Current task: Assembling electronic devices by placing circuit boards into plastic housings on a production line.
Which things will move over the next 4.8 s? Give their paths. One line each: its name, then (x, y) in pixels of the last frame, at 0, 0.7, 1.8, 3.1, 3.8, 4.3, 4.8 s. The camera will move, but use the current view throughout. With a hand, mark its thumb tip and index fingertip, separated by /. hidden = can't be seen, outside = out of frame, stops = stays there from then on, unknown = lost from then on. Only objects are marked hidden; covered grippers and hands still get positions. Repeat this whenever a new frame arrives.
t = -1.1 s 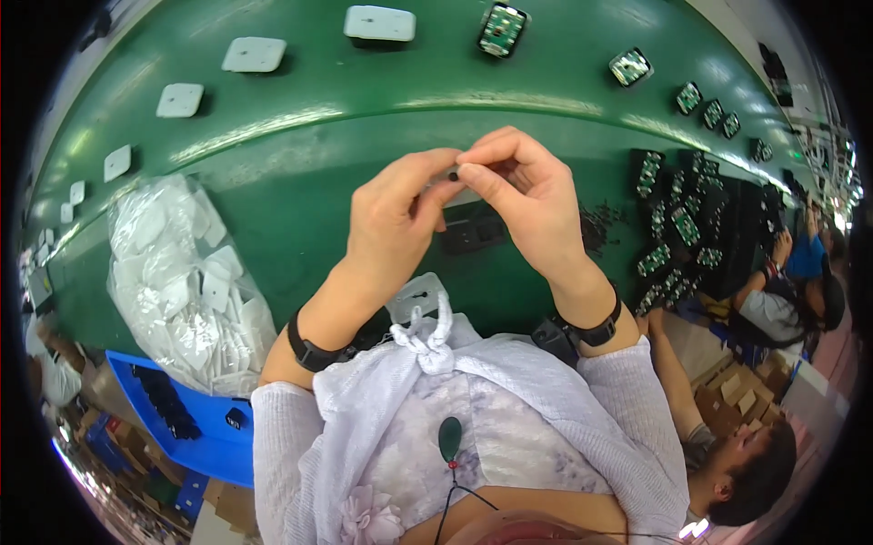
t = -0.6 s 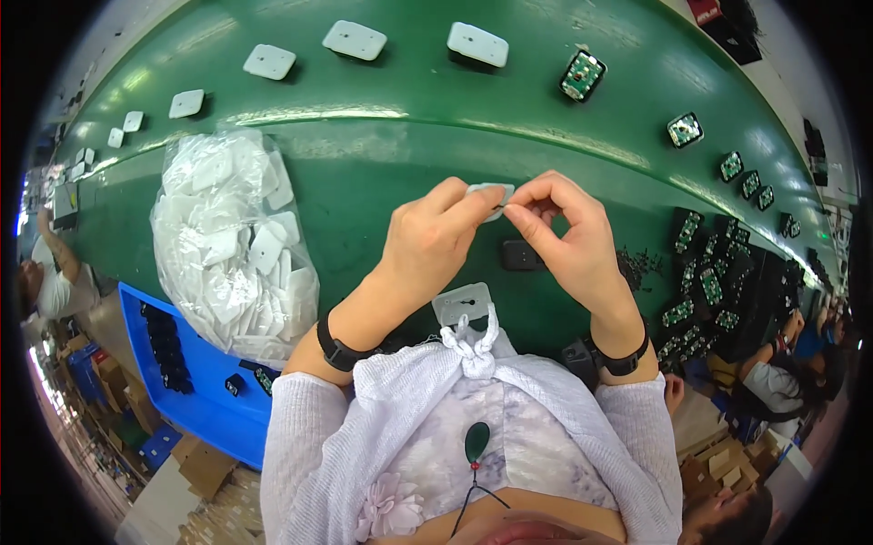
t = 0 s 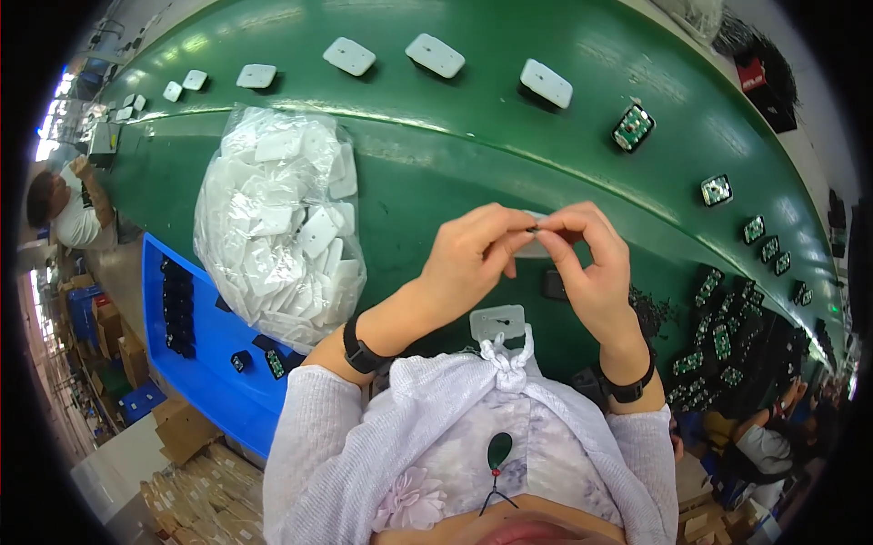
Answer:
translucent gray plastic cover: (532, 237) (510, 200) (534, 229) (556, 206) (573, 207) stops
small black plastic pin: (532, 230) (523, 211) hidden (561, 205) hidden hidden hidden
black plastic housing: (632, 128) (632, 128) (632, 128) (624, 191) (627, 202) (600, 205) (608, 226)
green circuit board: (633, 127) (633, 127) (633, 127) hidden (597, 200) (581, 210) (600, 202)
left hand: (524, 235)/(531, 224) (489, 212)/(497, 201) (516, 235)/(516, 227) (534, 225)/(558, 184) (580, 214)/(580, 160) (590, 209)/(579, 183) (572, 206)/(576, 181)
right hand: (545, 236)/(549, 227) (538, 217)/(547, 213) (546, 241)/(560, 218) (627, 209)/(633, 180) (636, 223)/(621, 186) (619, 227)/(587, 199) (580, 237)/(616, 210)

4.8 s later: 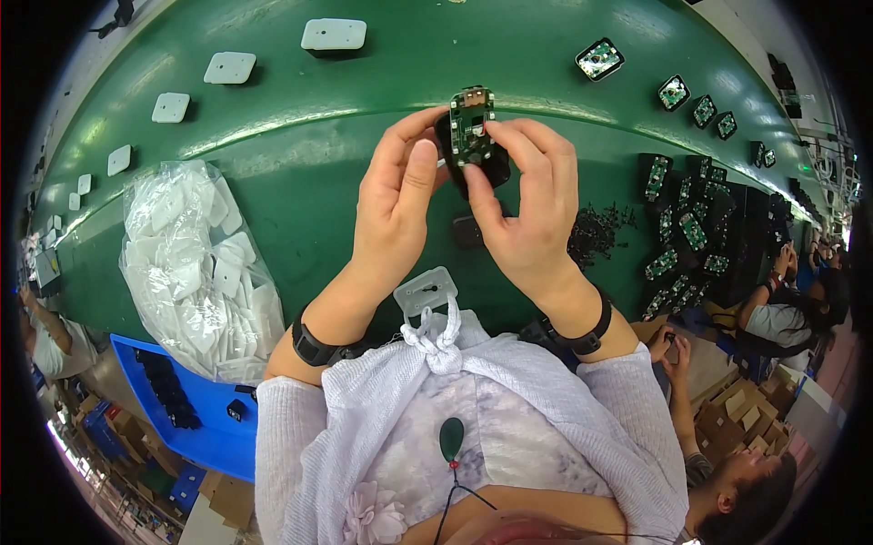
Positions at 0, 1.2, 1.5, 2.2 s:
black plastic housing: (472, 153) (463, 172) (471, 176) (459, 176)
green circuit board: (472, 125) (478, 174) (469, 172) (452, 181)
left hand: (436, 144)/(438, 113) (438, 171)/(444, 130) (431, 170)/(442, 130) (451, 182)/(439, 138)
right hand: (466, 173)/(491, 128) (476, 230)/(478, 125) (471, 228)/(473, 128) (481, 184)/(496, 127)

